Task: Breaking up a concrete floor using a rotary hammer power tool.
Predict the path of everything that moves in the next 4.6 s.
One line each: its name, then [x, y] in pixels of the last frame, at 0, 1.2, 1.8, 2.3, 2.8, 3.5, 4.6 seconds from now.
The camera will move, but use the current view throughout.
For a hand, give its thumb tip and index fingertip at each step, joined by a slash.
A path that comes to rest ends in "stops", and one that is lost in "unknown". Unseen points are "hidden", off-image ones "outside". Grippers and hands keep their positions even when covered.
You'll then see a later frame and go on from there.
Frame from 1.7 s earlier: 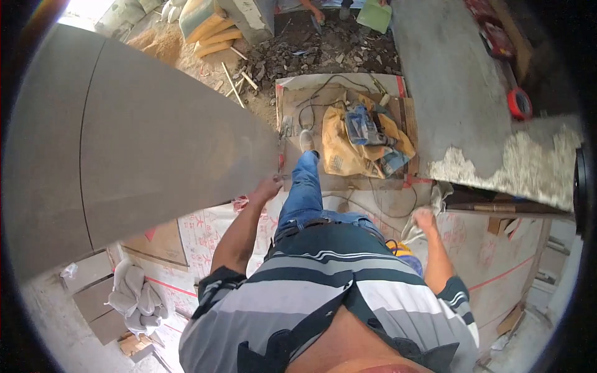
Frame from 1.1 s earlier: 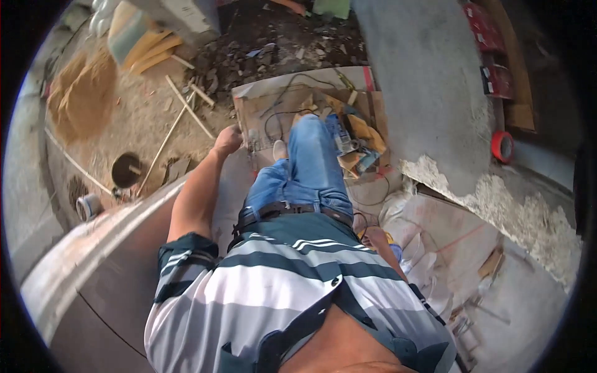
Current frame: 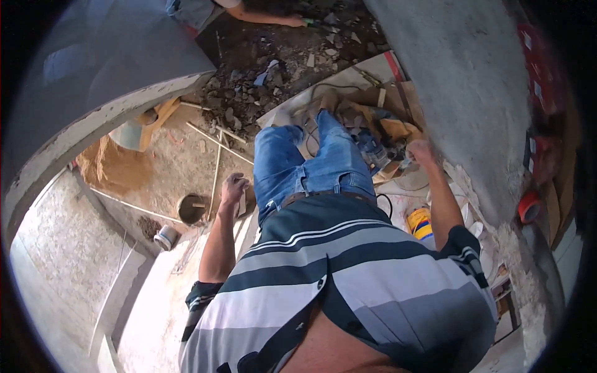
left hand: [244, 180]/[243, 175] [213, 134]/[215, 130] [213, 142]/[213, 138] [246, 179]/[246, 175] [252, 201]/[253, 201] [206, 136]/[208, 130] [188, 198]/[188, 195]
right hand: [410, 146]/[411, 153] [372, 184]/[373, 188] [380, 162]/[380, 167] [416, 140]/[418, 146] [392, 124]/[397, 131] [328, 234]/[325, 236] [368, 168]/[364, 166]

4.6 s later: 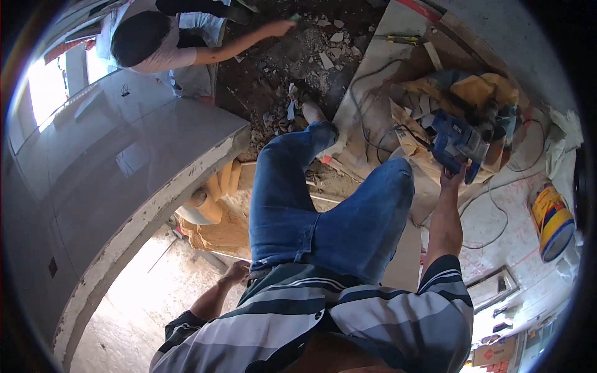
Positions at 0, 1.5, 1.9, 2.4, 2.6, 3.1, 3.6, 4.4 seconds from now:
blue and grey rotary hammer: [460, 142] [182, 130] [248, 102] [290, 51] [302, 48] [299, 41] [310, 35] [314, 27]
left hand: [249, 272]/[250, 268] [272, 145]/[278, 135] [295, 101]/[303, 95] [312, 59]/[320, 64] [318, 54]/[325, 56] [318, 49]/[322, 50] stops
right hand: [463, 162]/[458, 160] [215, 142]/[219, 126] [224, 115]/[230, 108] [268, 51]/[275, 42] [274, 53]/[279, 47] [269, 45]/[275, 41] [308, 18]/[312, 20] [312, 6]/[314, 9]

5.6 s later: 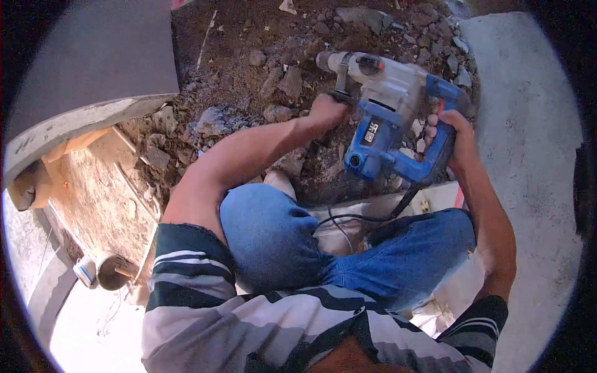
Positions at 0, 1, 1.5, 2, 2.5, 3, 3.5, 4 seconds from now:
blue and grey rotary hammer: [389, 103] [383, 92] [421, 111] [415, 96] [408, 95] [382, 105] [399, 114] [363, 100]
left hand: [349, 109]/[341, 111] [332, 109]/[322, 102] [365, 123]/[354, 125] [375, 118]/[367, 126] [367, 113]/[354, 119] [343, 120]/[337, 121] [351, 125]/[346, 123] [319, 116]/[310, 119]
right hand: [444, 115]/[437, 116] [437, 102]/[429, 101] [490, 116]/[474, 113] [475, 82]/[465, 84] [455, 86]/[446, 89] [447, 99]/[436, 97] [461, 128]/[449, 122] [416, 102]/[408, 102]

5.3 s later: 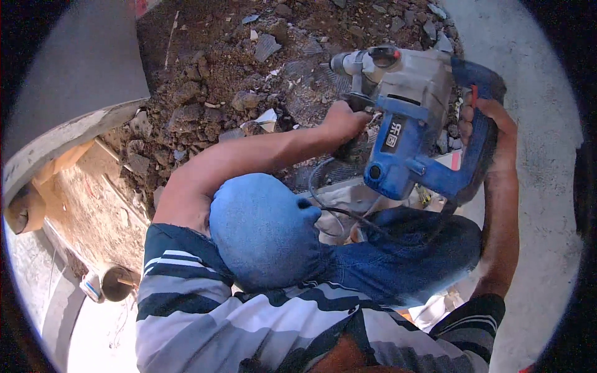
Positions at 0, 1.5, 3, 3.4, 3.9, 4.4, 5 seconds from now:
blue and grey rotary hammer: [410, 104] [446, 117] [388, 108] [437, 104] [376, 86] [416, 119] [459, 137]
left hand: [371, 119]/[363, 126] [403, 119]/[395, 123] [341, 115]/[336, 110] [382, 112]/[369, 109] [326, 99]/[320, 98] [361, 125]/[355, 125] [414, 148]/[406, 150]
right hand: [485, 101]/[472, 99] [513, 123]/[501, 119] [449, 122]/[434, 117] [492, 119]/[478, 114] [430, 91]/[419, 90] [483, 140]/[466, 133] [517, 149]/[507, 147]

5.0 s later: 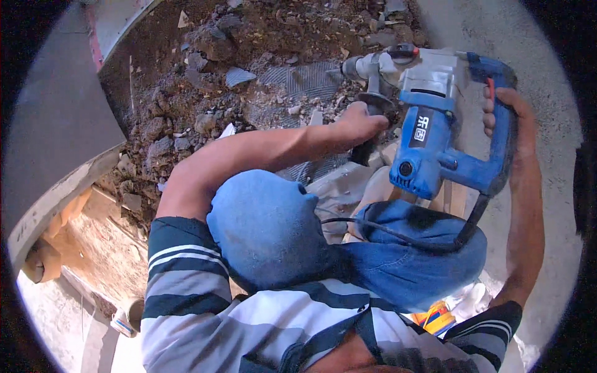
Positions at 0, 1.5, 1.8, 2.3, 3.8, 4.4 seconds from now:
blue and grey rotary hammer: [430, 98] [373, 96] [442, 110] [419, 102] [426, 135] [405, 105]
left hand: [386, 124]/[378, 129] [331, 105]/[324, 104] [387, 107]/[377, 108] [378, 99]/[373, 103] [377, 148]/[367, 152] [360, 129]/[349, 137]
right hand: [501, 92]/[489, 94] [434, 111]/[421, 106] [495, 138]/[484, 123] [471, 117]/[464, 113] [490, 135]/[477, 130] [471, 88]/[458, 88]

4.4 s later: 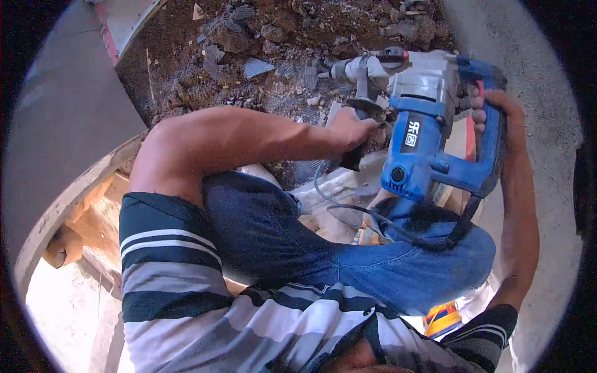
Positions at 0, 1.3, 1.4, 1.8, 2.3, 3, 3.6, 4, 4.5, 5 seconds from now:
blue and grey rotary hammer: [422, 103] [393, 117] [395, 117] [404, 125] [396, 104] [340, 123] [365, 38] [391, 40] [389, 52] [365, 109]
left hand: [377, 124]/[366, 131] [347, 127]/[335, 124] [347, 128]/[338, 124] [356, 130]/[345, 126] [346, 128]/[339, 123] [324, 138]/[322, 135] [354, 95]/[355, 109] [361, 88]/[362, 102] [354, 97]/[351, 106] [321, 141]/[314, 141]
right hand: [490, 91]/[478, 89] [463, 122]/[449, 115] [463, 124]/[449, 116] [451, 123]/[438, 115] [485, 112]/[463, 103] [420, 138]/[414, 139] outside outside/[427, 6] [426, 12]/[419, 21] [448, 91]/[432, 91]

